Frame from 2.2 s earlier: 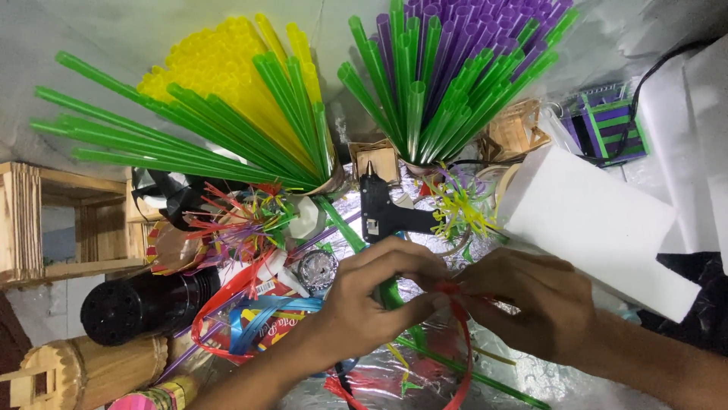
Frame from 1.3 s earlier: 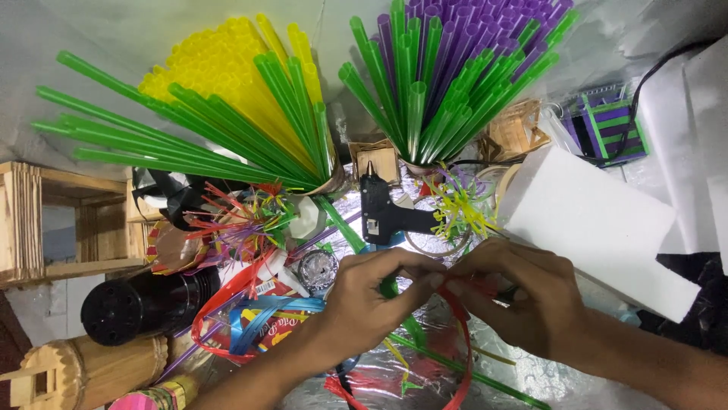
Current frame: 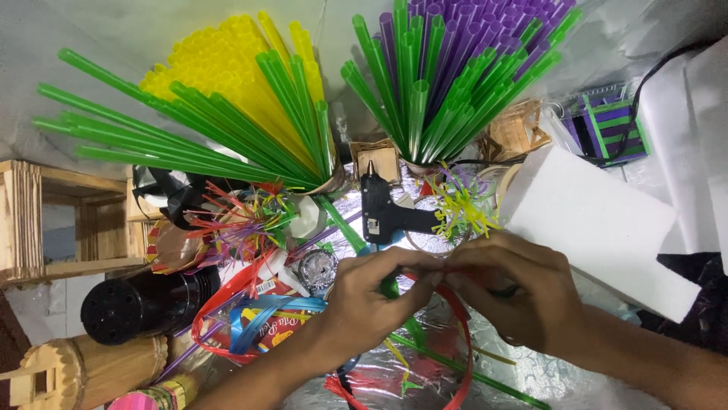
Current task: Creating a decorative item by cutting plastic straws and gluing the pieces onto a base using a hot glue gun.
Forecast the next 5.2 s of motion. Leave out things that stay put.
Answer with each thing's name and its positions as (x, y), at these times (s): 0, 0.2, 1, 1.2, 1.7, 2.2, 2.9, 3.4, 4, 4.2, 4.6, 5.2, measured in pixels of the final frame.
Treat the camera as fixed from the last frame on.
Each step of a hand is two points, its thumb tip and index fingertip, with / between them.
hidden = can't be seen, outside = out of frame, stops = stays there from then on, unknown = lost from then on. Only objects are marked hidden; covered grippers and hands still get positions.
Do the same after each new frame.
left hand: (438, 284)/(440, 259) (440, 283)/(443, 260) (439, 279)/(444, 270) (440, 282)/(446, 264) (444, 285)/(443, 269) (440, 286)/(443, 276) (438, 280)/(439, 275) (439, 288)/(436, 276) (437, 291)/(442, 278) (433, 287)/(441, 285) (432, 285)/(434, 285) (431, 282)/(437, 278)
right hand: (449, 281)/(449, 261) (453, 277)/(452, 264) (454, 278)/(453, 274) (448, 283)/(454, 267) (451, 280)/(455, 274) (450, 280)/(454, 281) (452, 284)/(457, 274) (447, 283)/(449, 267) (453, 281)/(450, 279) (451, 279)/(445, 281) (447, 290)/(441, 282) (449, 294)/(447, 278)

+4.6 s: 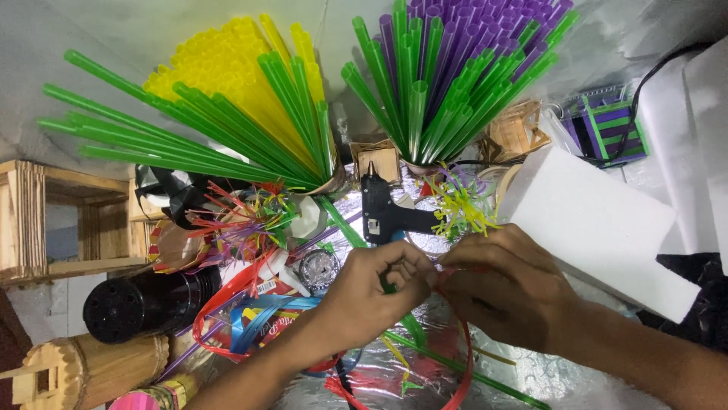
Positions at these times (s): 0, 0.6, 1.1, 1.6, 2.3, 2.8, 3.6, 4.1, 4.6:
left hand: (432, 284)/(434, 284) (430, 281)/(437, 278) (420, 283)/(440, 278) (428, 283)/(432, 278) (434, 290)/(430, 287) (435, 300)/(440, 292) (439, 300)/(433, 289) (432, 293)/(436, 282) (439, 304)/(433, 286)
right hand: (447, 289)/(440, 282) (449, 293)/(446, 278) (453, 279)/(451, 282) (447, 285)/(446, 275) (446, 292)/(445, 277) (452, 294)/(454, 294) (454, 301)/(456, 292) stops

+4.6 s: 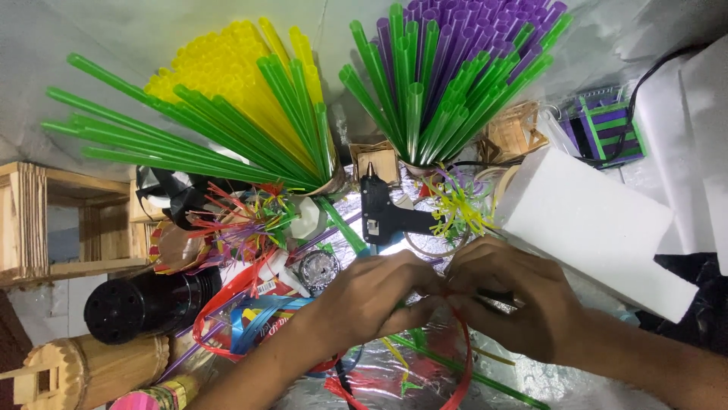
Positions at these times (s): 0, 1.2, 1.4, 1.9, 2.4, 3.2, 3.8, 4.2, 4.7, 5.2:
left hand: (438, 303)/(432, 286) (436, 292)/(435, 282) (426, 292)/(438, 284) (442, 302)/(439, 286) (440, 300)/(436, 281) (432, 284)/(439, 280) (439, 290)/(441, 282) stops

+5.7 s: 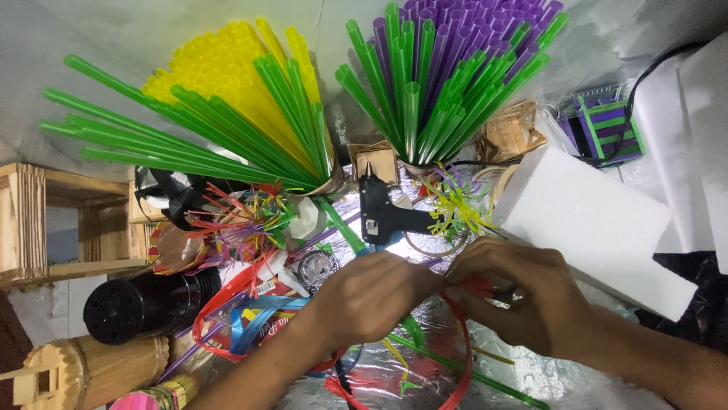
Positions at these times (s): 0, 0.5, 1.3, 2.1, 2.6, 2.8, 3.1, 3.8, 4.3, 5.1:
left hand: (423, 291)/(423, 285) (435, 293)/(434, 280) (436, 295)/(434, 278) (437, 295)/(431, 284) (440, 302)/(436, 288) (440, 301)/(434, 283) (437, 305)/(437, 287) stops
right hand: (445, 296)/(450, 280) (450, 301)/(447, 286) (446, 293)/(449, 283) (447, 302)/(452, 290) (454, 301)/(461, 293) (455, 300)/(458, 291) (452, 303)/(454, 290) (450, 298)/(455, 297) (451, 306)/(450, 295) (450, 305)/(448, 291)

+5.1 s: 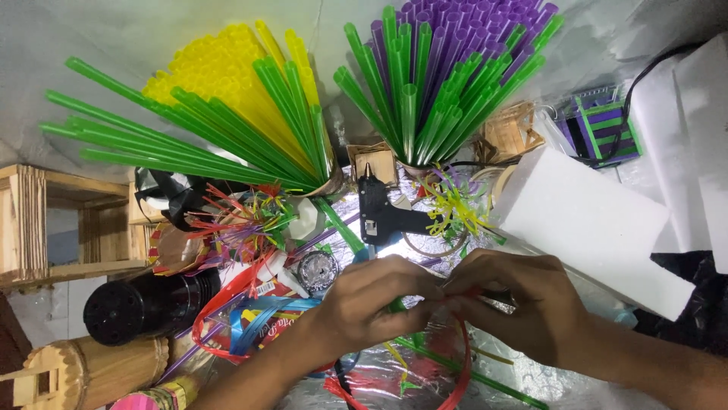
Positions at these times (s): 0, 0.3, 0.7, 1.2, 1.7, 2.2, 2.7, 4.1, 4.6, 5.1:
red plastic raffia ribbon: (465, 336) (464, 338) (466, 340) (467, 346) (467, 347) (465, 344) (465, 344) (465, 348) stops
left hand: (436, 308)/(435, 290) (438, 314)/(428, 292) (435, 310)/(436, 290) (419, 310)/(439, 308) (427, 311)/(440, 302) (428, 306)/(437, 295) (425, 310)/(435, 308) (423, 321)/(438, 308) (420, 321)/(433, 314) (431, 320)/(439, 311)
right hand: (449, 305)/(447, 291) (446, 311)/(442, 299) (447, 318)/(450, 300) (452, 323)/(448, 309) (453, 329)/(456, 315) (451, 316)/(452, 303) (448, 316)/(446, 311) (452, 325)/(448, 310) (450, 330)/(448, 325) (453, 335)/(453, 317)

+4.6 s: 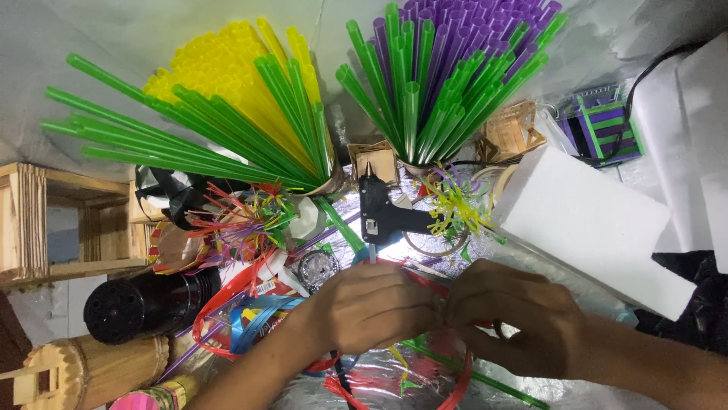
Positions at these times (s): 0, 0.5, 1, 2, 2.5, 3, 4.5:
red plastic raffia ribbon: (469, 353) (468, 352) (468, 349) (467, 347) (468, 342) (466, 336) (466, 335)
left hand: (421, 320)/(435, 313) (433, 319)/(441, 310) (431, 308)/(439, 300) (434, 313)/(435, 317) (424, 294)/(430, 292) (449, 301)/(445, 285) (439, 294)/(438, 282)
right hand: (451, 329)/(450, 324) (455, 334)/(454, 316) (466, 331)/(463, 318) (450, 320)/(448, 316) (453, 308)/(454, 305) (459, 302)/(460, 293) (454, 295)/(458, 288)

